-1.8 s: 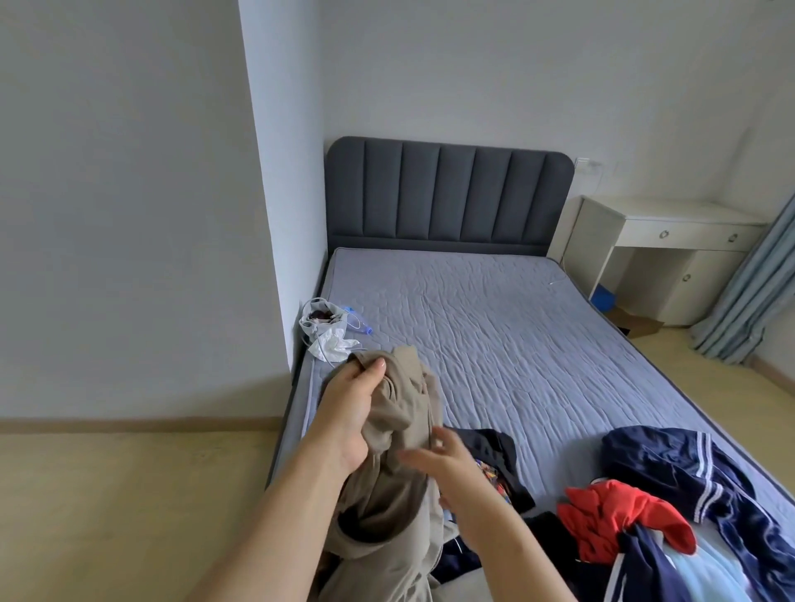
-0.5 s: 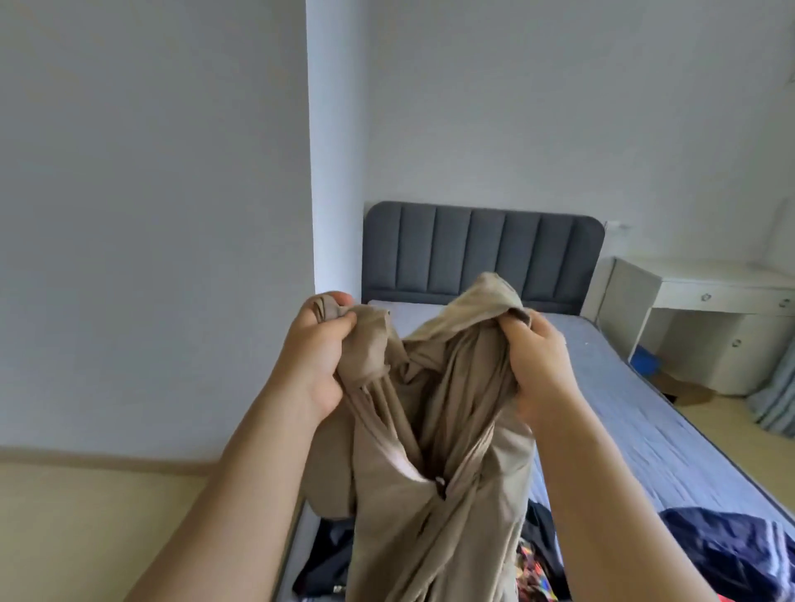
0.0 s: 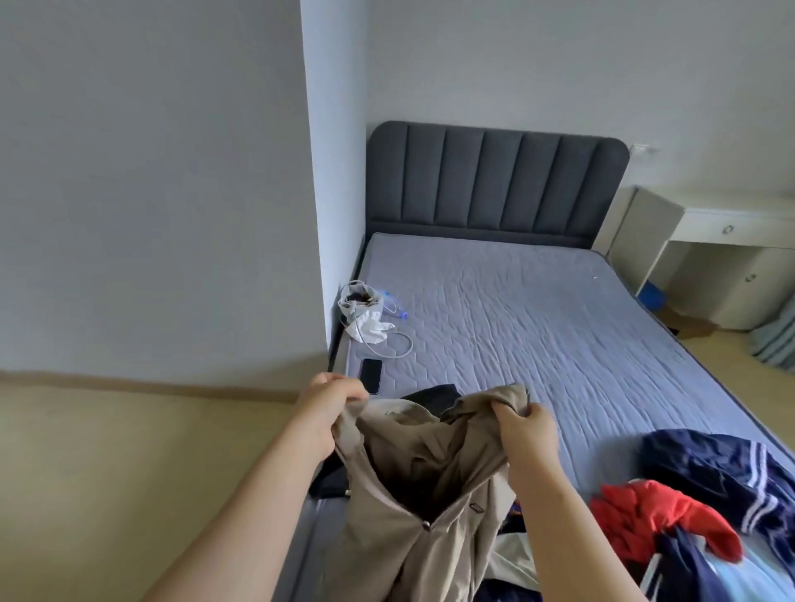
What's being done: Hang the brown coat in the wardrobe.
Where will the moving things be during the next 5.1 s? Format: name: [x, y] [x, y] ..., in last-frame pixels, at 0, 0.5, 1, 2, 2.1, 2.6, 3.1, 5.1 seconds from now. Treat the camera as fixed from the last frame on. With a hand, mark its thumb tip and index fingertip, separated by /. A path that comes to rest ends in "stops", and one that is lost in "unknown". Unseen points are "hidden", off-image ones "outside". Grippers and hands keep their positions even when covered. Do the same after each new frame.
brown zip-up coat: [422, 496] [397, 514] [233, 386] outside outside outside outside outside
left hand: [363, 400]/[353, 384] [303, 417]/[300, 418] outside unknown
right hand: [500, 403]/[504, 414] [453, 408]/[434, 418] [329, 255]/[272, 248] outside outside outside outside outside

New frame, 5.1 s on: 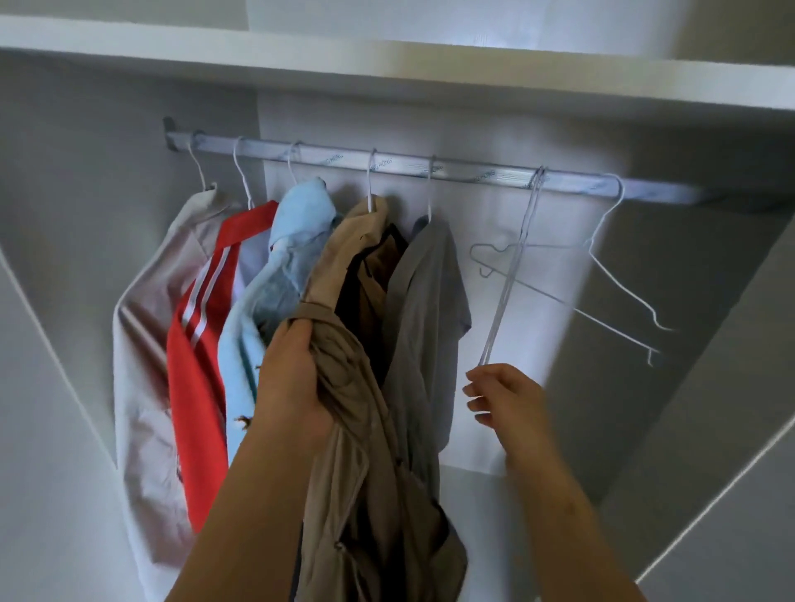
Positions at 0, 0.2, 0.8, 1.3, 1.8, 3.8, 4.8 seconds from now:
brown zip-up coat: [366, 478] [388, 421] [422, 366] [414, 377] [421, 386] outside outside
white wire hanger: [507, 285] [499, 289] [503, 284] [474, 286] [514, 292] [469, 447] outside
white wire hanger: hidden [491, 294] [489, 282] [462, 280] [487, 295] stops
left hand: [307, 311]/[324, 315] [356, 284]/[373, 289] [407, 254]/[418, 256] [388, 262]/[402, 261] [403, 267]/[418, 265] [408, 436]/[416, 447] outside
right hand: [472, 371]/[464, 376] [487, 328]/[491, 324] [507, 320]/[508, 299] [479, 313]/[478, 295] [524, 319]/[516, 318] [526, 589]/outside outside

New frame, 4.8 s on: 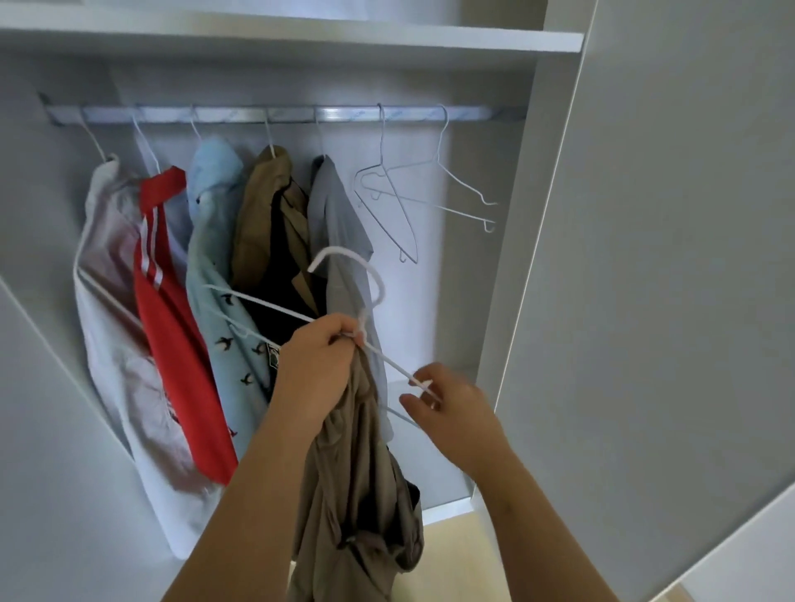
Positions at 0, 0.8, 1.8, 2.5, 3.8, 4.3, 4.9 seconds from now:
brown zip-up coat: [354, 490] [326, 432] [352, 424] [354, 435] [279, 410] [283, 416] [334, 388]
white wire hanger: [354, 341] [406, 352] [448, 364] [419, 285] [279, 284] [306, 294] [285, 247]
left hand: [344, 329]/[364, 344] [250, 287]/[266, 287] [403, 330]/[426, 330] [374, 270]/[367, 262] [214, 251]/[195, 263] [239, 270]/[223, 285] [235, 267]/[235, 258]
right hand: [399, 388]/[410, 388] [470, 331]/[453, 357] [447, 340]/[439, 320] [451, 336]/[463, 334] [451, 325]/[439, 316] [430, 311]/[424, 307] [454, 272]/[468, 264]

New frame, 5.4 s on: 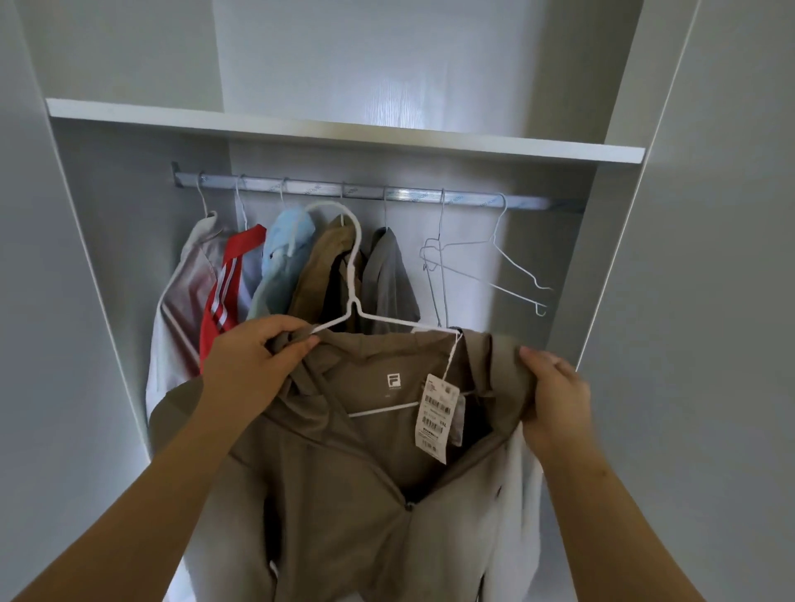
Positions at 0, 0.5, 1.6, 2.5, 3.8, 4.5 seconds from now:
brown zip-up coat: [366, 472] [367, 491] [390, 516] [389, 506] [472, 501] [431, 356]
white wire hanger: [360, 325] [367, 346] [417, 387] [409, 355] [490, 399] [435, 263]
left hand: [309, 337]/[312, 325] [319, 350]/[322, 334] [361, 363]/[338, 403] [353, 338]/[348, 365] [392, 356]/[400, 363] [392, 277]/[394, 272]
right hand: [520, 350]/[529, 360] [501, 345]/[495, 393] [471, 381]/[494, 428] [505, 358]/[507, 401] [501, 431]/[495, 440] [437, 290]/[429, 297]

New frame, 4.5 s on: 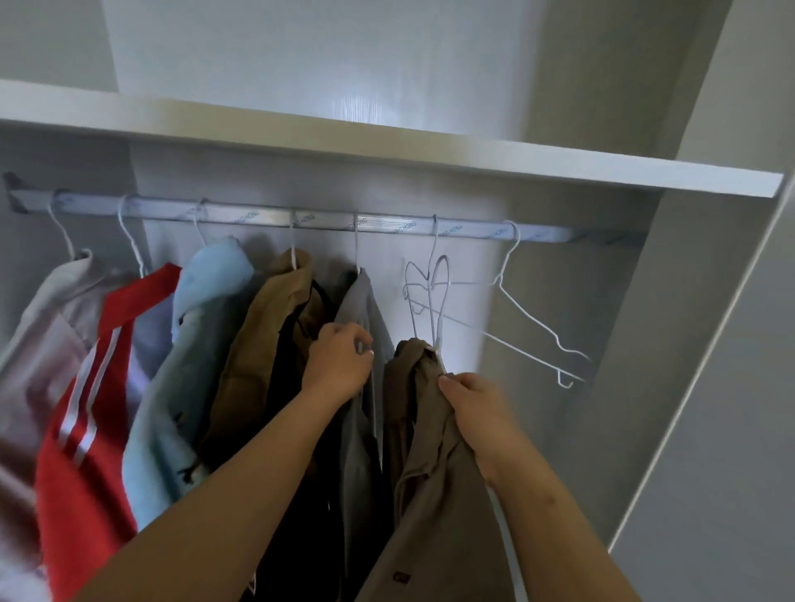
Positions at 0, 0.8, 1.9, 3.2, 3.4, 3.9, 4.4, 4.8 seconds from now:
brown zip-up coat: [441, 496] [424, 427] [406, 517] [413, 385] [410, 397] [400, 406] [415, 445] [422, 484]
white wire hanger: [437, 335] [465, 316] [426, 400] [414, 246] [403, 267] [394, 271] [409, 282] [409, 282]
white wire hanger: [425, 292] [425, 292] [425, 292] [425, 292] [425, 292] [425, 292] [469, 315] [456, 324]
grey jacket: [364, 397] [356, 367] [361, 407] [351, 391] [352, 392] [353, 414] [345, 405] [345, 405]
left hand: [369, 347]/[371, 340] [355, 331]/[367, 298] [353, 352]/[358, 313] [363, 331]/[355, 294] [363, 332]/[356, 295] [370, 325]/[373, 300] [435, 370]/[444, 347] [431, 389]/[423, 356]
right hand: [441, 377]/[429, 390] [465, 347]/[454, 355] [421, 443]/[413, 451] [418, 267]/[411, 280] [406, 292]/[405, 301] [408, 321]/[405, 331] [473, 377]/[469, 379] [485, 460]/[480, 463]

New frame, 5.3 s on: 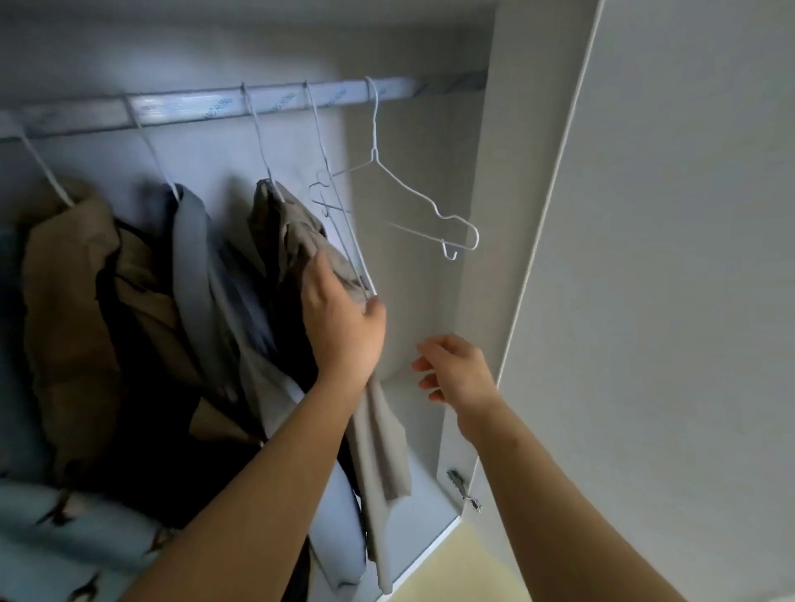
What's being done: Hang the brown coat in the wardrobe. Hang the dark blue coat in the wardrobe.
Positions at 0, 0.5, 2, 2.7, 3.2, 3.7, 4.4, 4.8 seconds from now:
brown zip-up coat: [348, 385] [390, 475] hidden hidden hidden hidden hidden hidden
left hand: [374, 297]/[319, 252] [730, 546]/[755, 546] unknown
right hand: [420, 345]/[416, 351] outside unknown

